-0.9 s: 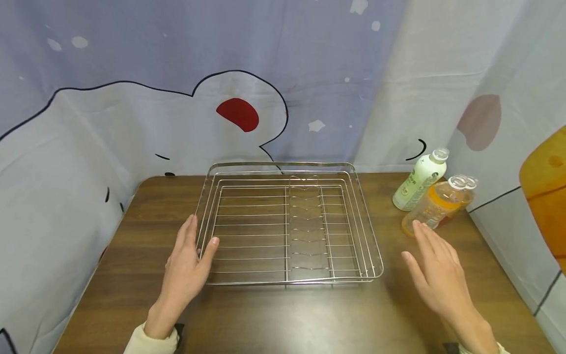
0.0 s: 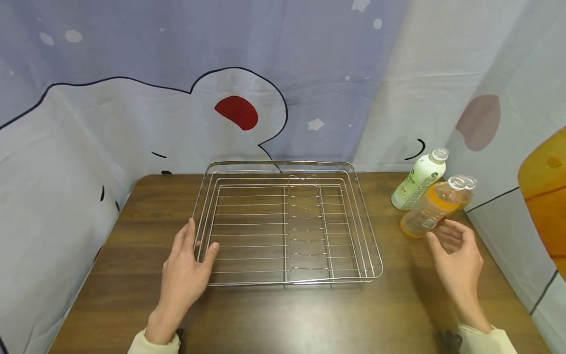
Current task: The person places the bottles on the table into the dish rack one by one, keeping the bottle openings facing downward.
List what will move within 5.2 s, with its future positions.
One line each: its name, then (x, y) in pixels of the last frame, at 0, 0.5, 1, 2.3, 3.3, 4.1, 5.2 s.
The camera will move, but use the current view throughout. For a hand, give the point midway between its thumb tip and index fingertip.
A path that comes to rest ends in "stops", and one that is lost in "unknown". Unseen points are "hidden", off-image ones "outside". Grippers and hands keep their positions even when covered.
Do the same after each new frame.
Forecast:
clear bottle with orange bands: (433, 207) (433, 207) (433, 206) (426, 209) (412, 201) (386, 178) (357, 173)
right hand: (432, 226) (428, 220) (423, 214) (416, 219) (405, 212) (390, 189) (369, 174)

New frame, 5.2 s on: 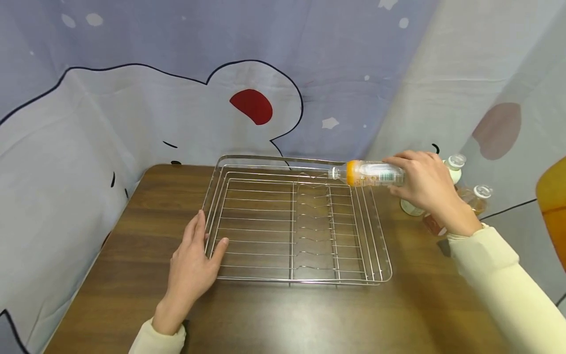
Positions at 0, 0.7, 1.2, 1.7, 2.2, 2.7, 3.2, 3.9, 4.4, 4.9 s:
clear bottle with orange bands: (371, 174) (369, 175) (363, 177) (360, 176) (356, 176) (353, 177) (351, 177) (353, 177) (357, 174) (363, 171)
right hand: (382, 176) (375, 174) (369, 175) (366, 174) (363, 171) (361, 172) (361, 172) (359, 171) (366, 165) (384, 166)

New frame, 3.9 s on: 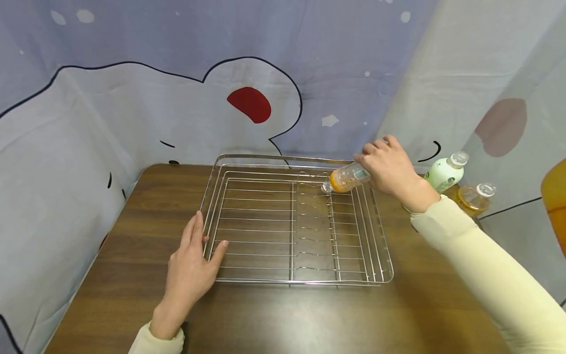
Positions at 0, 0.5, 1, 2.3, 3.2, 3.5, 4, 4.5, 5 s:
clear bottle with orange bands: (353, 175) (357, 172) (363, 170) stops
bottle with yellow and red label: (468, 202) (468, 202) (468, 202) (468, 202) (461, 207) (461, 207) (461, 207) (462, 210) (462, 215)
right hand: (359, 170) (366, 163) (384, 164) (487, 210) (458, 204) (456, 208) (456, 209) (457, 212) (454, 217)

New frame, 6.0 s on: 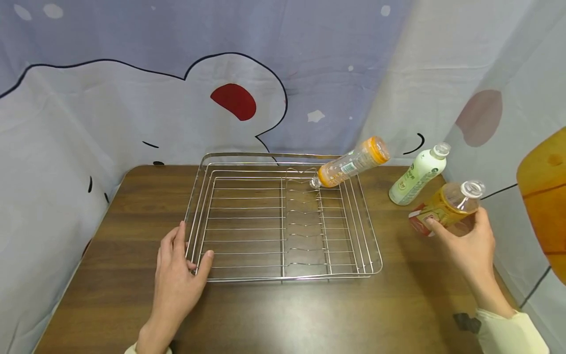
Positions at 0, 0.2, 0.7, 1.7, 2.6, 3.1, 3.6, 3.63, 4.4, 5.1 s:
bottle with yellow and red label: (445, 208) (438, 205) (415, 196) (369, 185) (353, 185) (351, 186) (351, 187) (351, 187) (351, 194) (347, 197)
right hand: (438, 210) (433, 207) (414, 200) (375, 186) (355, 180) (352, 180) (351, 180) (351, 180) (351, 190) (345, 191)

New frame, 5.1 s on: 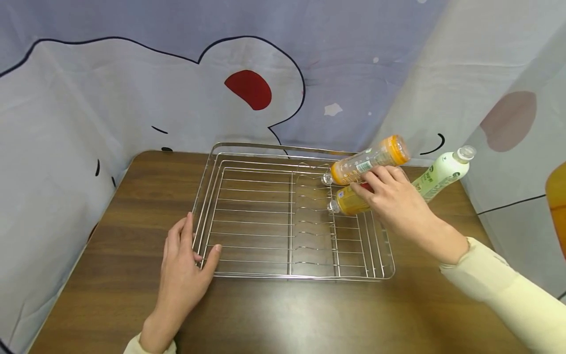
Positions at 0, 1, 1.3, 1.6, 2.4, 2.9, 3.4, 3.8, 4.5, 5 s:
right hand: (360, 191) (357, 193) (354, 191) (353, 192) (353, 194) (355, 200) (363, 200) (371, 194) (433, 186) (452, 195)

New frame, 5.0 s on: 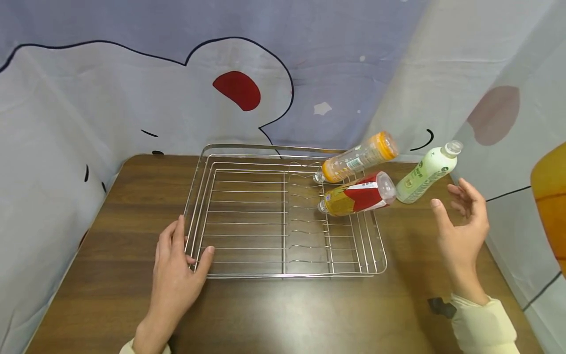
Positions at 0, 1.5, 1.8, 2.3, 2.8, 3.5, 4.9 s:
pale green bottle: (428, 172) (428, 172) (428, 172) (428, 171) (428, 171) (429, 174) (441, 190)
right hand: (441, 190) (428, 183) (422, 180) (415, 178) (415, 179) (415, 182) (420, 198)

